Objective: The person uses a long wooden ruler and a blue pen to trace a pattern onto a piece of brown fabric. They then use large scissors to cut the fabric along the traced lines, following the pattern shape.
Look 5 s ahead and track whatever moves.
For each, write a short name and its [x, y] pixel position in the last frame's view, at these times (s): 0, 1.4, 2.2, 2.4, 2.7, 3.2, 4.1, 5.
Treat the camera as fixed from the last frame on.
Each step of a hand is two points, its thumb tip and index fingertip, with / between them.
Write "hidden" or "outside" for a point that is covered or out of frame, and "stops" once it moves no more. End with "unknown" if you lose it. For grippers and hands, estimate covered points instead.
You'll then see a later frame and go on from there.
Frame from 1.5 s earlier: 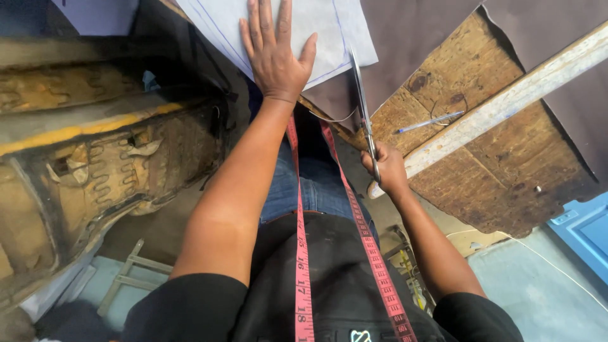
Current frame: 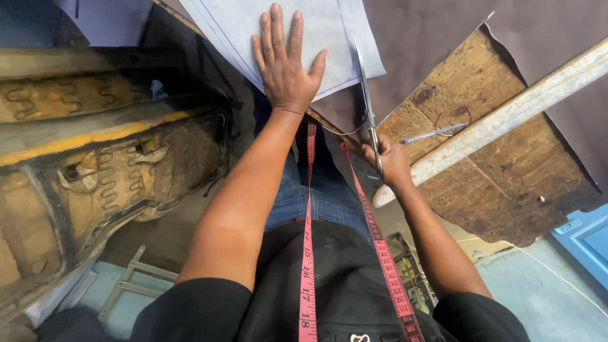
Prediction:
large metal scissors: [370, 114] [367, 89] [368, 82] [366, 77] [365, 70] [360, 54] [356, 39] [355, 25]
right hand: [363, 147]/[371, 152] [361, 127]/[374, 136] [361, 116]/[374, 126] [358, 114]/[373, 123] [354, 104]/[373, 113] [346, 94]/[363, 101] [340, 78]/[376, 88] [338, 67]/[376, 76]

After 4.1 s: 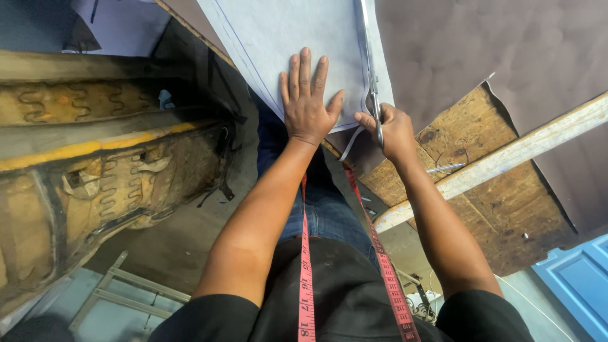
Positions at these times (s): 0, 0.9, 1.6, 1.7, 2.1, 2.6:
large metal scissors: [372, 81] [373, 69] [371, 53] [371, 52] [369, 38] [372, 39]
right hand: [354, 114]/[387, 125] [354, 103]/[388, 115] [352, 89]/[388, 101] [353, 90]/[387, 102] [349, 76]/[382, 89] [353, 79]/[374, 92]

